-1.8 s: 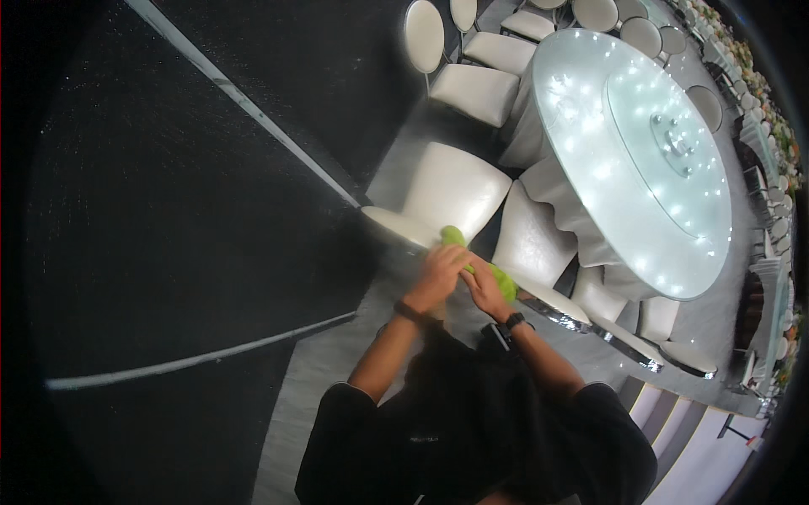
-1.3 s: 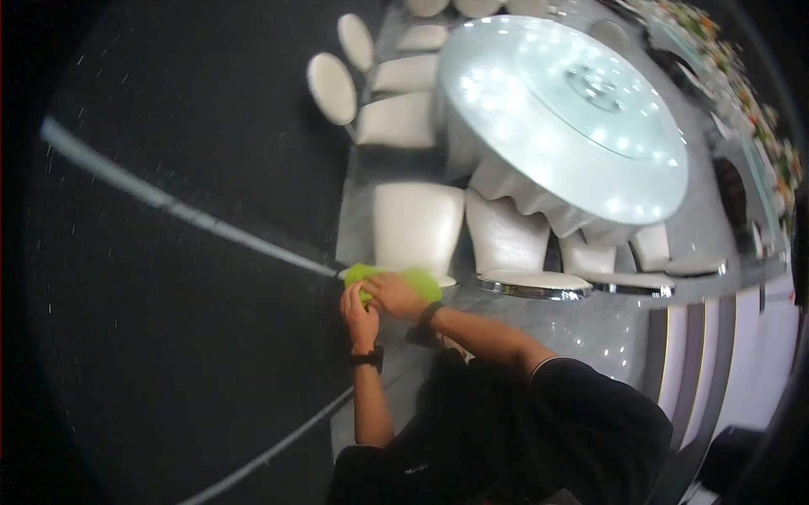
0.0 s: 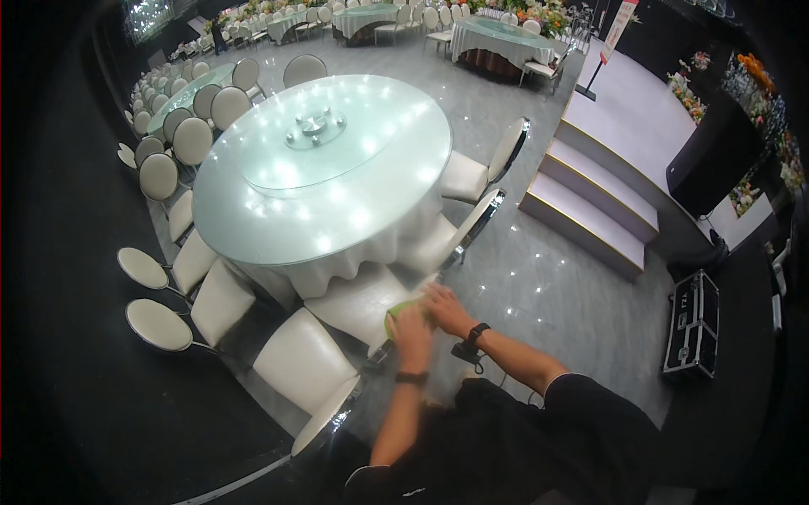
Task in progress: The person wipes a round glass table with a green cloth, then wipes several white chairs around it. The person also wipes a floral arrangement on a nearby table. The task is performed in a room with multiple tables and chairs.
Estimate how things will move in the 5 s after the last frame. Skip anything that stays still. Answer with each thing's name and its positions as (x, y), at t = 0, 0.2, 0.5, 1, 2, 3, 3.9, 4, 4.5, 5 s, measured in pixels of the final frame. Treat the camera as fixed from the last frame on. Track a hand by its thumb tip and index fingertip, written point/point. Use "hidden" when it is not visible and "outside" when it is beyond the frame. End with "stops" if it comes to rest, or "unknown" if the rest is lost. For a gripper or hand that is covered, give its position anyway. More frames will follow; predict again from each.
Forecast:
green cloth: (399, 314) (405, 313) (389, 333) (450, 274) (489, 204) (507, 173) (516, 129) stops
left hand: (427, 324)/(415, 302) (418, 327)/(413, 308) (398, 348)/(392, 329) (446, 285)/(445, 269) (495, 219)/(485, 210) (508, 184)/(502, 179) (524, 135)/(519, 129) (525, 136)/(519, 130) (524, 144)/(515, 136) (521, 136)/(516, 133)
right hand: (430, 312)/(418, 300) (427, 317)/(412, 304) (409, 333)/(393, 324) (459, 272)/(453, 268) (486, 195)/(485, 191) (510, 172)/(507, 170) (520, 128)/(515, 127) (521, 130)/(515, 128) (519, 132)/(514, 132) (516, 131)/(509, 132)

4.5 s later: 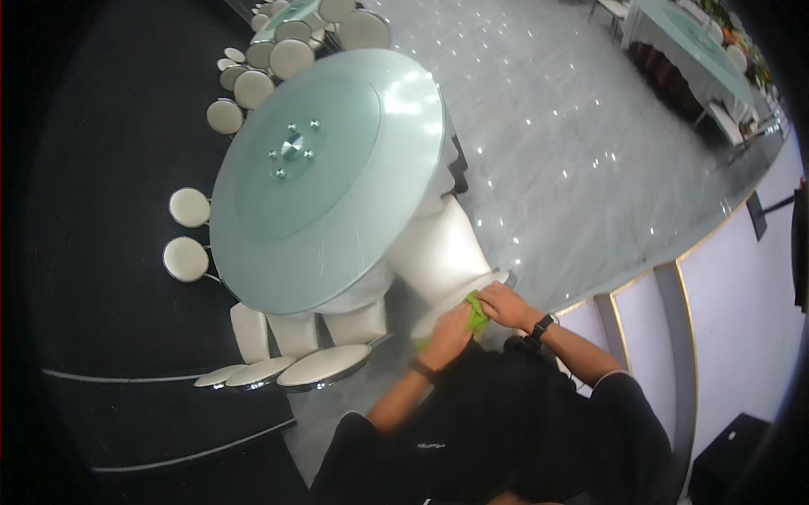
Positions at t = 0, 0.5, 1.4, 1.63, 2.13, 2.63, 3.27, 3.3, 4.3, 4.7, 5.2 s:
green cloth: (474, 316) (495, 293) (520, 262) (589, 182) (666, 133) (668, 78) (661, 49) (660, 48) (669, 34) (675, 35) (675, 44)
left hand: (471, 330)/(470, 307) (499, 302)/(500, 291) (521, 281)/(516, 257) (569, 198)/(564, 185) (645, 118)/(646, 115) (655, 79)/(658, 78) (636, 42)/(638, 43) (635, 42)/(637, 43) (651, 20)/(652, 22) (659, 18)/(658, 19) (669, 36)/(671, 33)
right hand: (483, 306)/(478, 299) (505, 287)/(495, 279) (526, 259)/(517, 253) (592, 197)/(584, 191) (681, 139)/(680, 130) (687, 85)/(686, 83) (684, 52)/(685, 52) (684, 51)/(685, 51) (690, 48)/(690, 50) (694, 49)/(694, 51) (681, 52)/(689, 56)

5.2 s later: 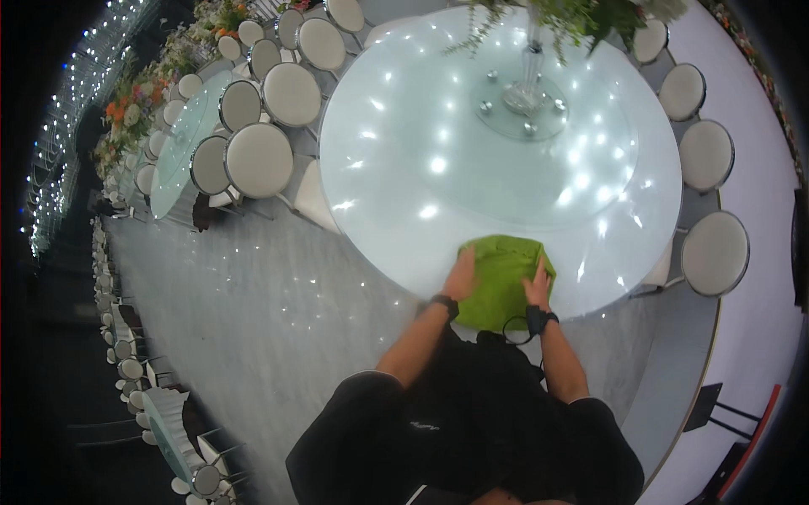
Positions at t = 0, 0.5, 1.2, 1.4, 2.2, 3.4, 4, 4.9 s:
green cloth: (501, 280) (462, 260) (435, 271) (457, 284) (357, 227) (230, 173) (246, 170) (258, 155)
left hand: (478, 275)/(472, 246) (445, 258)/(434, 234) (420, 286)/(410, 254) (431, 303)/(430, 272) (325, 216)/(333, 209) (224, 161)/(228, 158) (242, 164)/(248, 158) (268, 131)/(272, 129)
right hand: (522, 278)/(540, 253) (465, 270)/(483, 251) (442, 276)/(455, 263) (465, 297)/(481, 286) (373, 238)/(376, 224) (232, 192)/(238, 176) (249, 179)/(250, 165) (247, 161)/(263, 145)

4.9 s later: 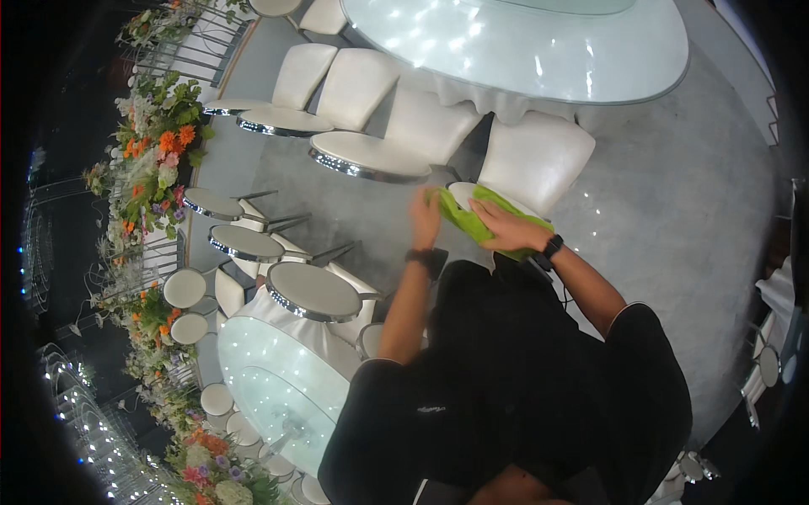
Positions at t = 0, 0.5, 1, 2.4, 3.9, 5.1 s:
green cloth: (480, 221) (512, 236) (505, 226) (409, 188) (385, 164) (272, 121)
left hand: (437, 195)/(434, 189) (480, 256)/(498, 233) (446, 213)/(464, 197) (381, 190)/(389, 187) (376, 185)/(387, 176) (253, 128)/(253, 119)
right hand: (483, 247)/(472, 201) (520, 241)/(520, 218) (466, 206)/(477, 206) (418, 189)/(420, 177) (405, 187)/(415, 170) (256, 124)/(264, 116)

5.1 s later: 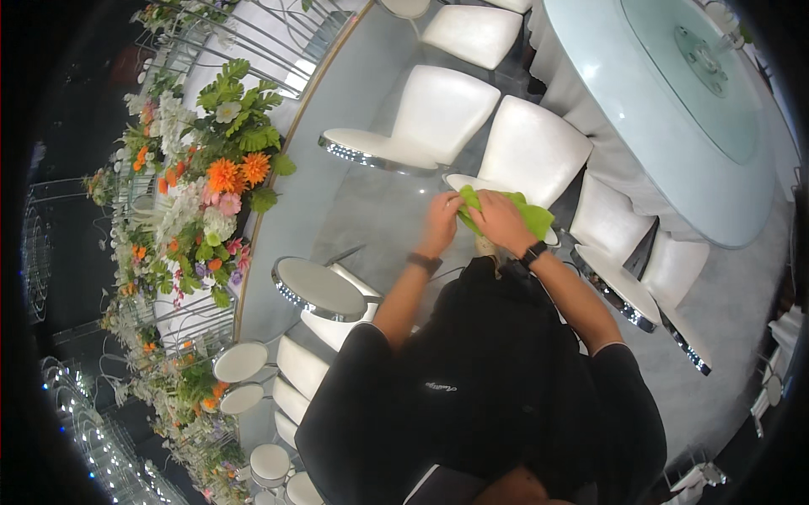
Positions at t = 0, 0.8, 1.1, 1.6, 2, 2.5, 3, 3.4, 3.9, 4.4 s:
green cloth: (508, 216) (554, 240) (535, 230) (445, 180) (376, 148) (384, 153) (397, 158) (387, 151) (352, 130) (363, 140)
left hand: (459, 211)/(466, 199) (534, 256)/(541, 251) (510, 243)/(515, 238) (403, 170)/(403, 166) (332, 151)/(331, 145) (343, 168)/(345, 159) (365, 173)/(367, 169) (359, 166)/(361, 162) (316, 132)/(315, 126) (335, 151)/(338, 143)
right hand: (475, 210)/(481, 196) (544, 250)/(547, 228) (523, 241)/(528, 219) (417, 174)/(425, 164) (342, 156)/(348, 147) (352, 163)/(355, 147) (372, 177)/(376, 151) (364, 166)/(366, 142) (312, 126)/(320, 120) (347, 155)/(355, 132)

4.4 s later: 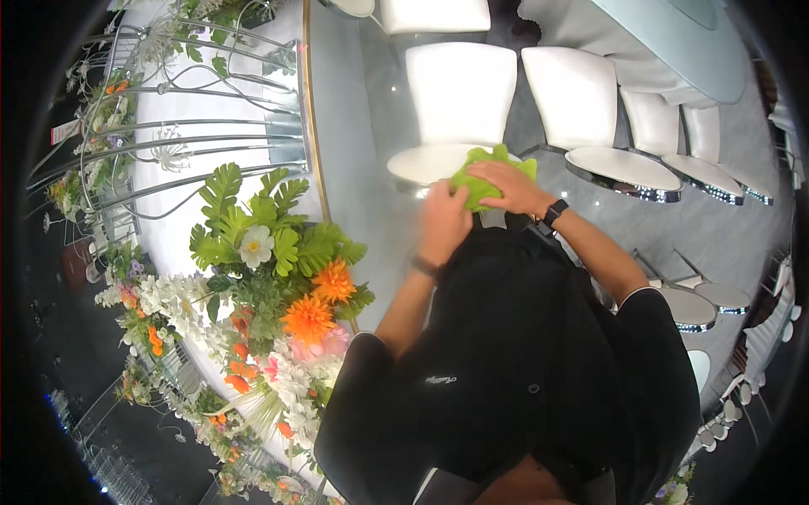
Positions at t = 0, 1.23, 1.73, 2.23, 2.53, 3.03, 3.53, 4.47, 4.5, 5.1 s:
green cloth: (490, 175) (471, 176) (475, 177) (457, 174) (457, 174) (494, 172) (573, 189) (652, 195) (649, 196) (628, 196)
left hand: (463, 206)/(464, 195) (428, 201)/(416, 181) (457, 204)/(454, 180) (418, 194)/(411, 167) (426, 200)/(413, 169) (487, 202)/(484, 176) (558, 202)/(563, 172) (621, 199)/(633, 177) (615, 199)/(625, 177) (595, 187)/(598, 176)
right hand: (480, 202)/(469, 171) (439, 202)/(434, 176) (484, 208)/(471, 168) (438, 204)/(422, 168) (443, 203)/(427, 170) (497, 197)/(493, 168) (590, 191)/(587, 178) (650, 205)/(654, 188) (644, 207)/(648, 189) (653, 196)/(661, 187)

